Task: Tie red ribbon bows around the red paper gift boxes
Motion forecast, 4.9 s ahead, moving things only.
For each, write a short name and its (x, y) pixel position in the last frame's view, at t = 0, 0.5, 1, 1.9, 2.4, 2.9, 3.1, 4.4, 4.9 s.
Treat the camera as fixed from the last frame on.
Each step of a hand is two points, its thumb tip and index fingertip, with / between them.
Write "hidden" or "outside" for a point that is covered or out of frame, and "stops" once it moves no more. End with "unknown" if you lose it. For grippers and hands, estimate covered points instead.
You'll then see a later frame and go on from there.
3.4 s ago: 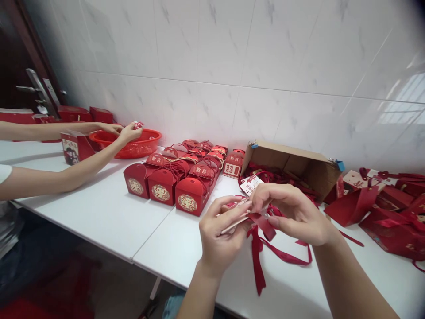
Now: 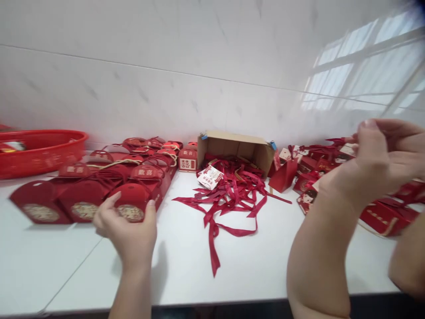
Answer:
red gift box with gold emblem and cord handle: (133, 204) (133, 203) (170, 197) (186, 220) (198, 226) (200, 226) (198, 227) (200, 228) (196, 228)
red satin ribbon: hidden hidden hidden (226, 178) (280, 176) (275, 194) (225, 223) (224, 223) (222, 223)
left hand: (159, 201)/(122, 191) (156, 206)/(123, 192) (176, 212)/(138, 183) (182, 228)/(166, 193) (180, 244)/(190, 200) (198, 218)/(199, 201) (195, 217)/(199, 202) (193, 212)/(200, 210) (188, 211)/(186, 195)

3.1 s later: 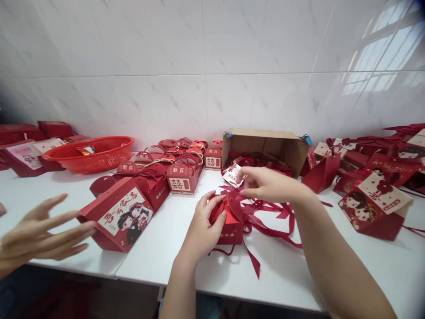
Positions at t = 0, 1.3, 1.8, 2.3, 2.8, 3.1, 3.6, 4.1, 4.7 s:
red satin ribbon: (256, 219) (253, 219) (253, 219) (242, 218) (227, 215) (225, 214) (222, 204) (224, 204) (233, 203)
left hand: (224, 211)/(227, 197) (222, 206)/(228, 205) (218, 204)/(215, 190) (202, 197)/(200, 195) (206, 196)/(205, 195) (202, 196)/(200, 202) (186, 195)/(180, 191) (212, 201)/(209, 212) (219, 205)/(206, 225)
right hand: (242, 193)/(240, 187) (237, 201)/(234, 197) (227, 187)/(230, 194) (218, 194)/(228, 200) (210, 200)/(221, 208) (212, 196)/(214, 204) (245, 210)/(248, 202) (246, 207)/(246, 202) (246, 200)/(273, 191)

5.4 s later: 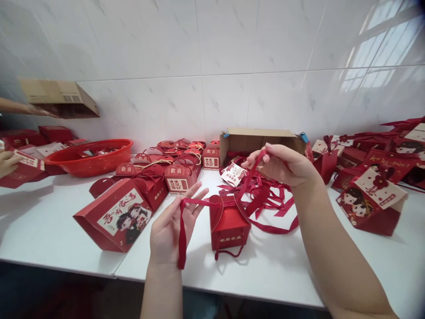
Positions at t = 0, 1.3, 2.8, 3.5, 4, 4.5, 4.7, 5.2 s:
red gift box with gold emblem and cord handle: (229, 223) (229, 223) (229, 223) (229, 223) (231, 236) (231, 249) (230, 253) (226, 271)
red satin ribbon: (229, 203) (241, 204) (232, 181) (229, 205) (229, 210) (229, 216) (228, 216) (231, 220)
left hand: (180, 195)/(191, 193) (219, 139)/(206, 112) (191, 177)/(180, 144) (218, 209)/(208, 199) (225, 213)/(212, 211) (228, 219)/(213, 220) (219, 214)/(209, 225) (217, 219)/(206, 221)
right hand: (266, 147)/(267, 165) (266, 135)/(275, 103) (273, 164)/(265, 168) (248, 198)/(248, 194) (235, 210)/(249, 226) (232, 221)/(254, 233) (241, 218)/(262, 231) (262, 219)/(269, 228)

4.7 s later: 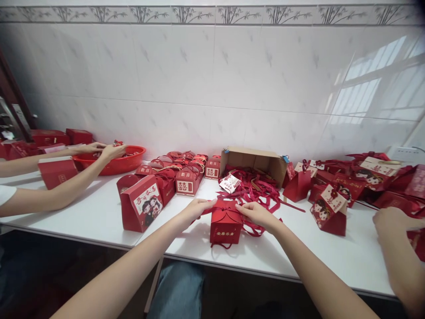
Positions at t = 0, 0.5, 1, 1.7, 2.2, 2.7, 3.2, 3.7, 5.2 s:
red satin ribbon: (226, 205) (227, 207) (232, 204) (222, 205) (228, 196) (224, 203) (224, 207) (224, 204) (229, 209)
left hand: (220, 201)/(211, 211) (218, 206)/(209, 209) (230, 199)/(232, 201) (220, 206)/(208, 216) (226, 181)/(231, 182) (223, 203)/(221, 205) (221, 206)/(220, 205) (220, 205)/(223, 203) (225, 206)/(225, 209)
right hand: (234, 205)/(248, 218) (247, 202)/(252, 212) (234, 202)/(232, 197) (228, 201)/(228, 204) (223, 205)/(223, 215) (226, 205)/(231, 200) (225, 208)/(222, 205) (223, 207)/(224, 213) (234, 203)/(235, 204)

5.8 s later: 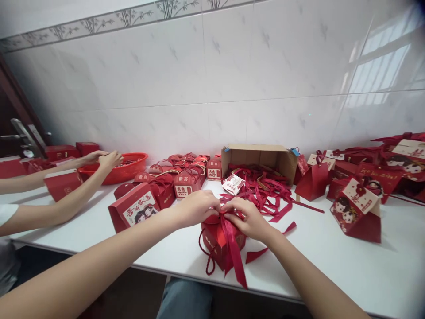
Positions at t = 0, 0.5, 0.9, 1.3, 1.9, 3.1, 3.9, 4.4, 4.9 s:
red gift box with gold emblem and cord handle: (223, 241) (225, 238) (226, 238) (226, 238) (227, 238) (223, 235) (227, 236) stops
left hand: (215, 211)/(220, 214) (213, 211)/(222, 214) (219, 219)/(218, 216) (223, 215)/(214, 216) (229, 211)/(218, 218) (227, 215)/(213, 224) (229, 218)/(219, 228) (228, 218)/(222, 227) (229, 219)/(225, 227)
right hand: (228, 214)/(222, 215) (234, 217)/(219, 225) (234, 218)/(220, 228) (237, 220)/(220, 229) (230, 215)/(231, 208) (235, 207)/(236, 212) (237, 206)/(239, 214) (236, 211)/(234, 214) (237, 214)/(235, 211)

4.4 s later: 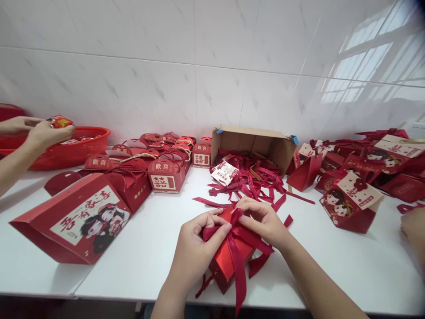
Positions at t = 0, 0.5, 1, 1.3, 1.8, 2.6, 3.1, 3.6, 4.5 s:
red gift box with gold emblem and cord handle: (230, 253) (231, 253) (232, 254) (232, 254) (232, 256) (232, 256) (232, 255) (233, 263) (239, 263)
red satin ribbon: (233, 229) (234, 229) (234, 229) (234, 229) (234, 231) (234, 235) (233, 236) (234, 238) (237, 250)
left hand: (228, 226)/(219, 239) (228, 227)/(223, 238) (227, 227)/(220, 240) (227, 226)/(218, 241) (228, 227)/(217, 242) (230, 230)/(220, 244) (228, 228)/(224, 245) (227, 230)/(229, 233) (239, 237)/(236, 250)
right hand: (238, 216)/(236, 219) (240, 221)/(237, 217) (241, 220)/(236, 216) (242, 219)/(236, 217) (241, 218)/(238, 219) (241, 227)/(239, 230) (240, 233)/(243, 236) (242, 231)/(250, 237) (238, 224)/(250, 239)

